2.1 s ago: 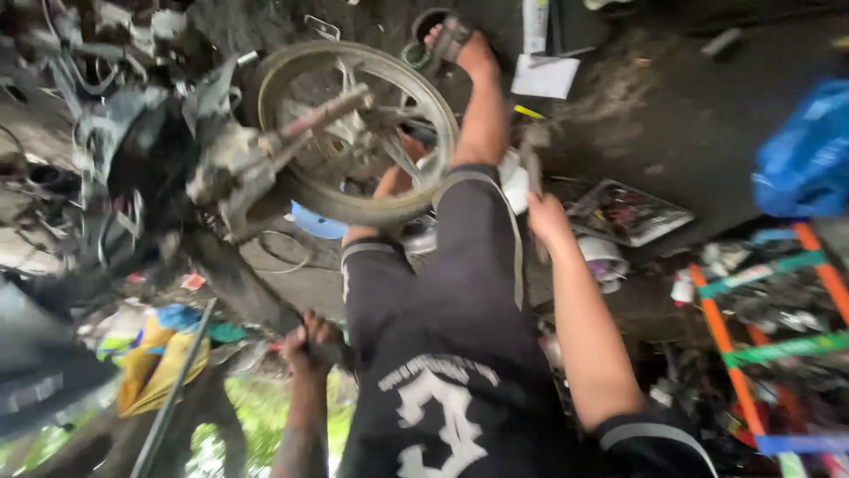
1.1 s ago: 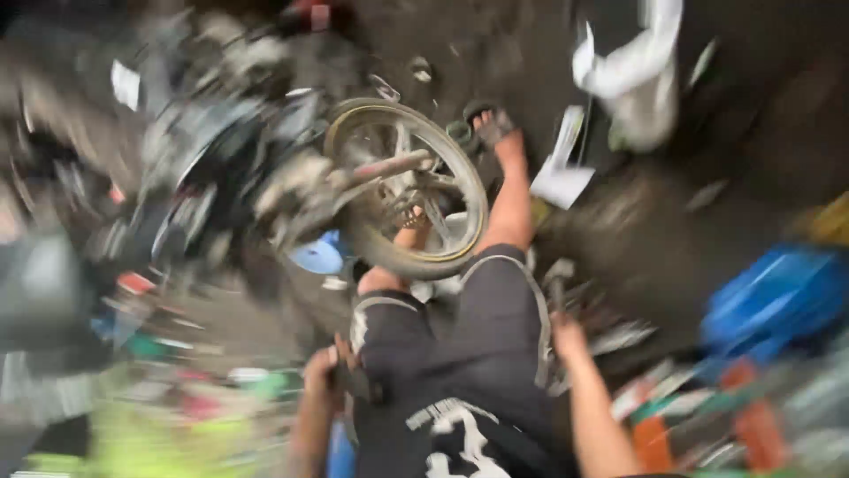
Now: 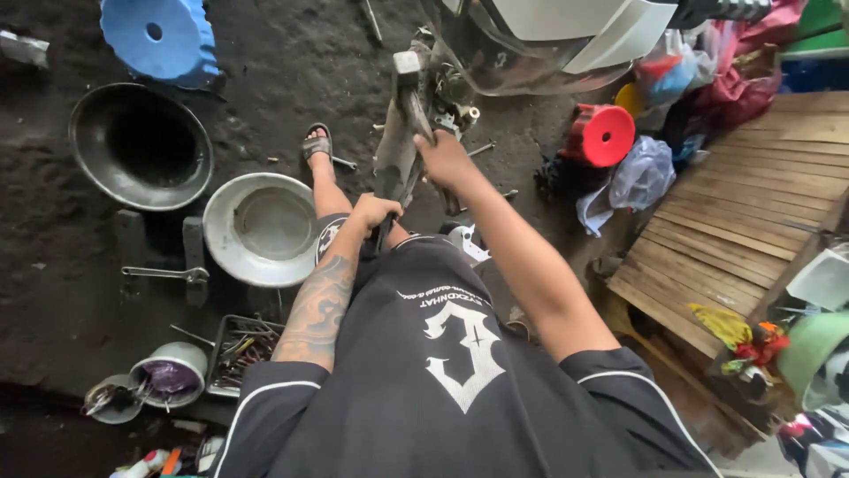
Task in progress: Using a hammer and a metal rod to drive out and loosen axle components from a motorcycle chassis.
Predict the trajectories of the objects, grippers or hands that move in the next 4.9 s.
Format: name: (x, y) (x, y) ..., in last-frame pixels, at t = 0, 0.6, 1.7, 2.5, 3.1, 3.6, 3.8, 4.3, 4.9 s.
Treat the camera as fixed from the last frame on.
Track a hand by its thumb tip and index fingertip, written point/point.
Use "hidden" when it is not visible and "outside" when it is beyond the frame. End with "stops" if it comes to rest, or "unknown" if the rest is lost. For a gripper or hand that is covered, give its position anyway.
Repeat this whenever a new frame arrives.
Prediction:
square-headed hammer: (417, 113) (417, 112) (496, 312) (488, 305) (523, 137) (575, 144) (773, 256) (533, 158) (481, 304)
worn wooden paddle: (395, 153) (400, 161) (333, 253) (457, 165) (454, 158) (459, 154) (456, 159) (458, 153) (399, 239)
left hand: (402, 215)/(399, 216) (398, 211)/(407, 214) (324, 318)/(317, 319) (440, 216)/(438, 221) (431, 217)/(428, 222) (432, 212)/(423, 216) (432, 214)/(425, 221) (436, 211)/(429, 213) (356, 293)/(348, 293)
right hand: (411, 140)/(434, 139) (416, 135)/(432, 137) (494, 320)/(495, 332) (486, 310)/(490, 319) (517, 160)/(506, 161) (571, 165)/(550, 169) (788, 261)/(748, 232) (526, 178)/(517, 184) (478, 309)/(468, 318)

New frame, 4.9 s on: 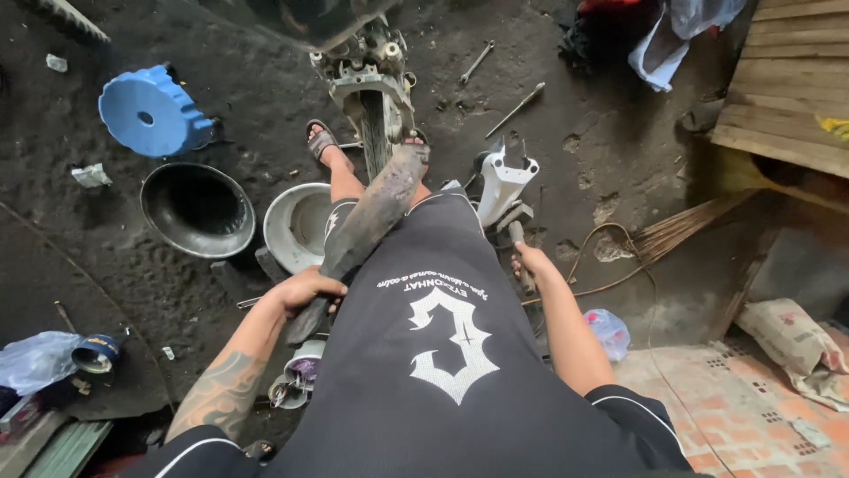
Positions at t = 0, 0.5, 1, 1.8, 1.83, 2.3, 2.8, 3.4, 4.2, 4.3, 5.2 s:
square-headed hammer: (517, 236) (518, 171) (844, 164) (528, 215) (528, 223) (516, 249) (514, 192) (204, 123) (395, 195) (447, 192) (526, 224)
worn wooden paddle: (371, 223) (379, 102) (376, 115) (368, 199) (370, 207) (327, 219) (310, 120) (322, 127) (301, 136) (276, 153) (292, 188)
left hand: (347, 292)/(342, 293) (382, 178)/(379, 182) (376, 182)/(372, 193) (345, 267)/(340, 258) (342, 274)/(339, 269) (330, 283)/(327, 285) (345, 183)/(343, 189) (356, 181)/(353, 188) (337, 206)/(338, 209) (322, 227)/(323, 227) (323, 251)/(323, 254)
right hand: (515, 242)/(509, 255) (518, 187)/(509, 204) outside/(844, 103) (527, 218)/(518, 233) (527, 227)/(518, 240) (516, 254)/(515, 265) (515, 203)/(517, 218) (264, 188)/(295, 176) (409, 216)/(436, 213) (459, 219)/(483, 219) (527, 232)/(536, 246)

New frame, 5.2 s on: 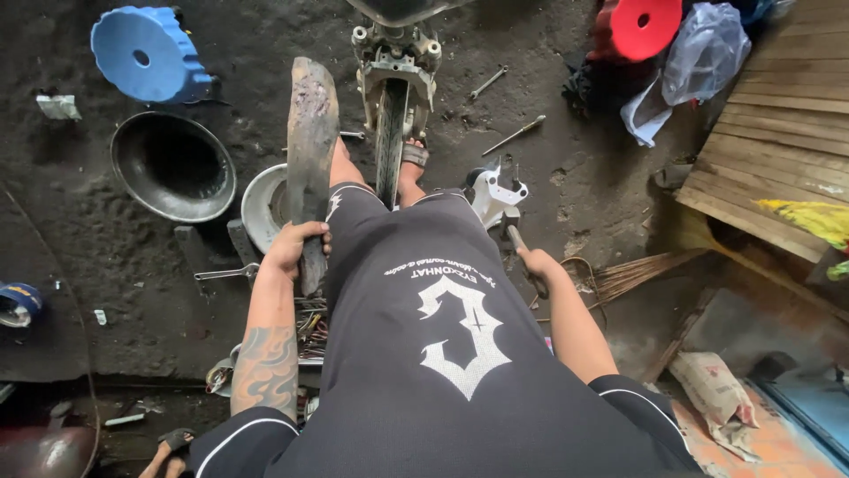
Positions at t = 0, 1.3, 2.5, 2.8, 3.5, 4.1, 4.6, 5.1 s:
square-headed hammer: (517, 242) (513, 257) (83, 89) (342, 45) (499, 217) (513, 228) (585, 136) (455, 72)
worn wooden paddle: (310, 159) (304, 100) (354, 144) (366, 99) (276, 216) (413, 106) (407, 99) (395, 97)
left hand: (329, 228)/(327, 231) (319, 167)/(320, 171) (368, 172)/(365, 181) (386, 180)/(383, 184) (296, 257)/(294, 261) (401, 180)/(395, 182) (398, 177)/(392, 177) (387, 175)/(378, 173)
right hand: (518, 250)/(523, 264) (511, 264)/(513, 284) (157, 184)/(180, 90) (359, 104)/(377, 102) (496, 231)/(509, 238) (512, 240)/(510, 252) (580, 165)/(551, 182) (458, 98)/(457, 115)

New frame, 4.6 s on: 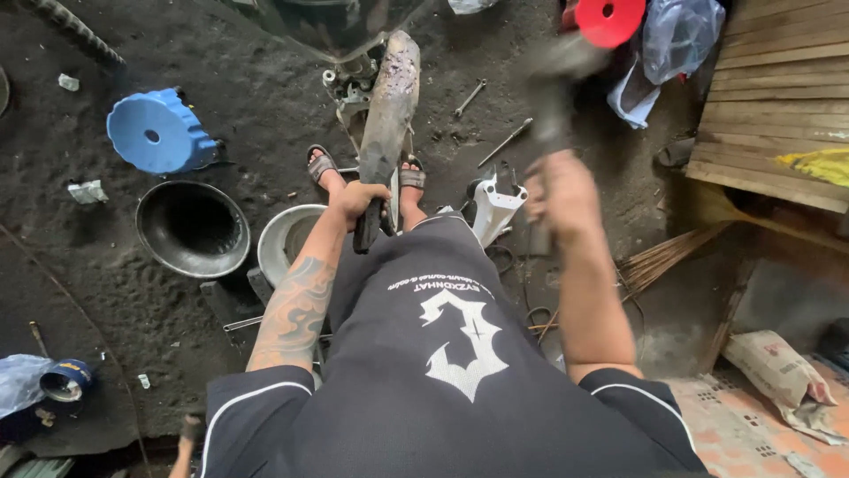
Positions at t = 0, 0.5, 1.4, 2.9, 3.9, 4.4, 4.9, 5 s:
square-headed hammer: (553, 126) (429, 93) (505, 259) (275, 136) (515, 243) (497, 239) (196, 114) (162, 94)
worn wooden paddle: (386, 126) (378, 127) (342, 217) (334, 117) (294, 209) (316, 139) (321, 157) (323, 153)
left hand: (391, 199)/(385, 201) (382, 200)/(374, 200) (338, 286)/(332, 292) (374, 184)/(374, 187) (316, 276)/(313, 276) (338, 204)/(336, 204) (342, 203)/(340, 208) (346, 200)/(346, 208)
right hand: (553, 154)/(532, 176) (435, 116)/(438, 132) (507, 269)/(501, 286) (301, 160)/(330, 165) (512, 249)/(525, 261) (495, 244)/(506, 257) (251, 176)/(284, 158) (179, 156)/(228, 122)

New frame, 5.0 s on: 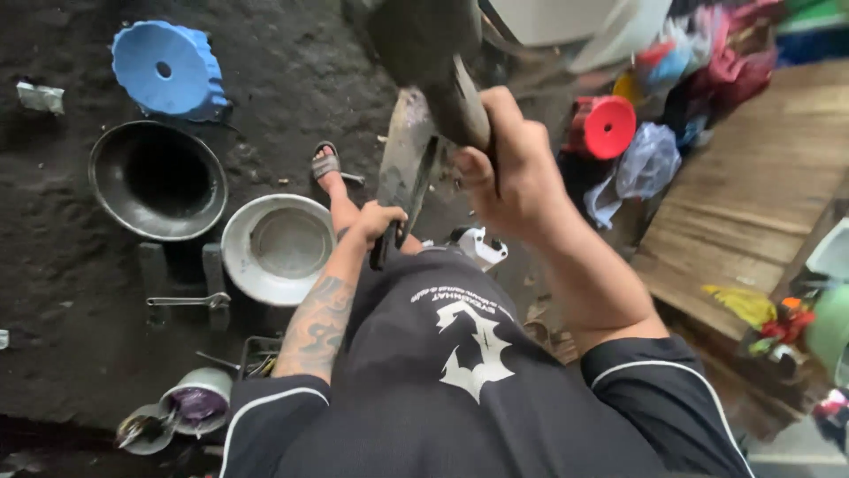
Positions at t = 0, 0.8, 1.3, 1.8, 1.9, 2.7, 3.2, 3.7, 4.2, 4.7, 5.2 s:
square-headed hammer: (451, 93) (496, 271) (526, 317) (512, 296) (516, 295) (538, 222) (625, 178) (491, 176) (526, 280) (497, 284) (518, 261)
worn wooden paddle: (402, 166) (295, 227) (321, 269) (356, 242) (380, 234) (468, 167) (467, 170) (449, 200) (457, 216) (390, 188) (401, 142)
left hand: (407, 216)/(404, 223) (315, 278)/(311, 284) (330, 313)/(323, 315) (356, 308)/(347, 306) (373, 305)/(362, 303) (445, 231)/(439, 230) (447, 231)/(440, 233) (436, 248)/(421, 242) (438, 263)/(413, 255) (386, 268)/(375, 264) (400, 217)/(396, 209)
right hand: (460, 153)/(467, 132) (500, 286)/(507, 295) (527, 316)/(524, 332) (515, 304)/(518, 315) (514, 298)/(518, 310) (537, 241)/(519, 251) (626, 196)/(603, 201) (489, 187)/(480, 202) (523, 289)/(510, 299) (498, 296)/(489, 309) (515, 280)/(506, 296)

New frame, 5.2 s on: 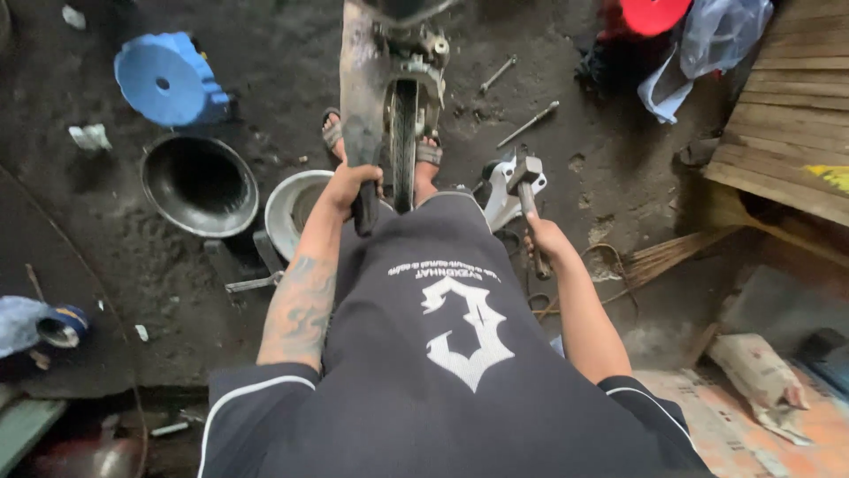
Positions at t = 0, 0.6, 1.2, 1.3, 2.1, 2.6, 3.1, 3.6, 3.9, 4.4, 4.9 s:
square-headed hammer: (528, 199) (372, 80) (238, 70) (339, 80) (537, 206) (535, 244) (521, 227) (529, 226) (514, 216) (263, 93) (378, 142)
worn wooden paddle: (362, 100) (380, 124) (385, 131) (385, 119) (311, 217) (342, 205) (351, 128) (356, 114) (368, 110) (370, 142) (348, 112)
left hand: (382, 181)/(378, 173) (407, 179)/(401, 187) (410, 179)/(406, 184) (415, 178)/(412, 182) (337, 257)/(338, 263) (359, 260)/(355, 265) (366, 201)/(364, 204) (372, 187)/(370, 182) (385, 177)/(382, 178) (386, 184)/(382, 189) (367, 186)/(353, 167)
right hand: (526, 221)/(522, 240) (391, 114)/(406, 122) (278, 128)/(306, 120) (344, 111)/(368, 117) (537, 217)/(546, 229) (537, 252)/(539, 263) (517, 237)/(522, 251) (526, 233)/(526, 250) (511, 223)/(519, 237) (323, 167)/(340, 144) (393, 158)/(410, 183)

